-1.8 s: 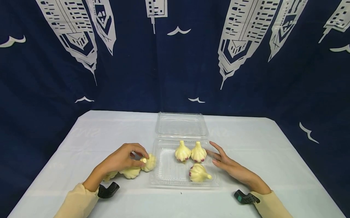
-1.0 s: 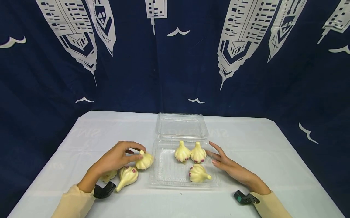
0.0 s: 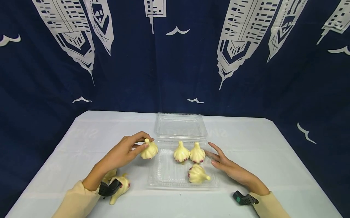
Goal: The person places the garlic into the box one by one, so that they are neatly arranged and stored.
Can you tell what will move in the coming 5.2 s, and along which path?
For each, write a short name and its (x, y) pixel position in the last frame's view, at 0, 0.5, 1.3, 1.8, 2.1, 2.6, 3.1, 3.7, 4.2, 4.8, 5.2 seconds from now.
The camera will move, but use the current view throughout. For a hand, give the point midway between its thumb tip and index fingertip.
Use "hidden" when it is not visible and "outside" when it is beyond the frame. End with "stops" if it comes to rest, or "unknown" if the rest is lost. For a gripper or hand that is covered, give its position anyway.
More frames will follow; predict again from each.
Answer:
garlic bulb: (149, 150) (159, 152) (169, 160) (176, 164) (178, 167) (182, 172) (182, 173) (180, 171) stops
left hand: (154, 143) (164, 146) (177, 154) (184, 159) (187, 163) (191, 166) (191, 169) (189, 166) (179, 164) (152, 155) (135, 161)

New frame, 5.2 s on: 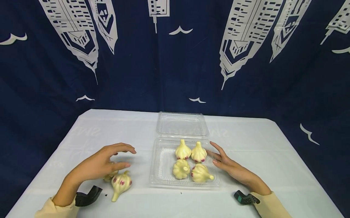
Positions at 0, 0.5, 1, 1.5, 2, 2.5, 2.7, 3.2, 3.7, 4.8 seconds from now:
garlic bulb: (110, 176) (110, 176) (110, 176) (108, 170) (108, 170) (109, 162) (110, 160) (117, 151) (127, 144) (157, 141)
left hand: (137, 159) (120, 169) (119, 173) (119, 173) (118, 173) (121, 160) (122, 156) (131, 148) (141, 142) (168, 145)

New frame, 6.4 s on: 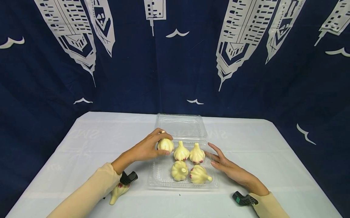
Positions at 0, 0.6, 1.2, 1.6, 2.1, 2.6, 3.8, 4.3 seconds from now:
left hand: (175, 148) (175, 149) (176, 151) (173, 150) (174, 147) (171, 142) (139, 158) (120, 186)

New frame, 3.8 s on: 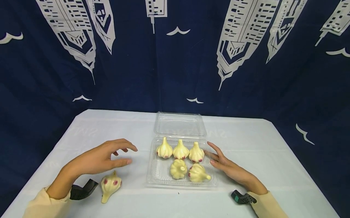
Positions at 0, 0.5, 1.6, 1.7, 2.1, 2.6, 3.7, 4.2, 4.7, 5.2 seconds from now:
garlic bulb: (111, 185) (111, 185) (109, 185) (109, 185) (112, 181) (120, 168) (139, 142) (147, 143) (152, 149) (156, 153)
left hand: (139, 156) (119, 184) (116, 190) (117, 190) (122, 184) (131, 170) (150, 143) (158, 144) (163, 149) (165, 150)

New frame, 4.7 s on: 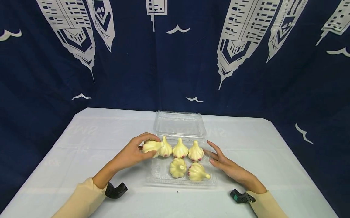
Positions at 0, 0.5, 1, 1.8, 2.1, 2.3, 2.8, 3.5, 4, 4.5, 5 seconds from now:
garlic bulb: (151, 148) (156, 152) (158, 154) (161, 159) (161, 162) (161, 165) stops
left hand: (162, 148) (164, 149) (165, 149) (166, 152) (166, 155) (166, 158) (167, 160) (162, 152) (153, 128) stops
right hand: (212, 150) (212, 150) (212, 150) (212, 150) (212, 150) (212, 150) (213, 150) (214, 145) (213, 134) (210, 129) (209, 128)

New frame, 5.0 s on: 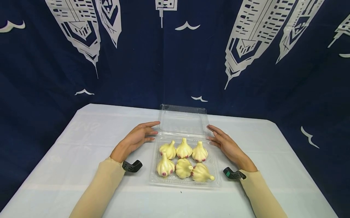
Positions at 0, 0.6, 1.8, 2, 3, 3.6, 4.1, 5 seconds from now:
clear plastic clamshell box: (185, 147) (185, 142) (187, 148) (187, 149) (186, 158) stops
left hand: (160, 126) (158, 120) (159, 117) (158, 121) (157, 159) (159, 174) stops
right hand: (215, 129) (220, 124) (232, 123) (233, 125) (229, 162) (224, 174) (222, 175) (222, 176)

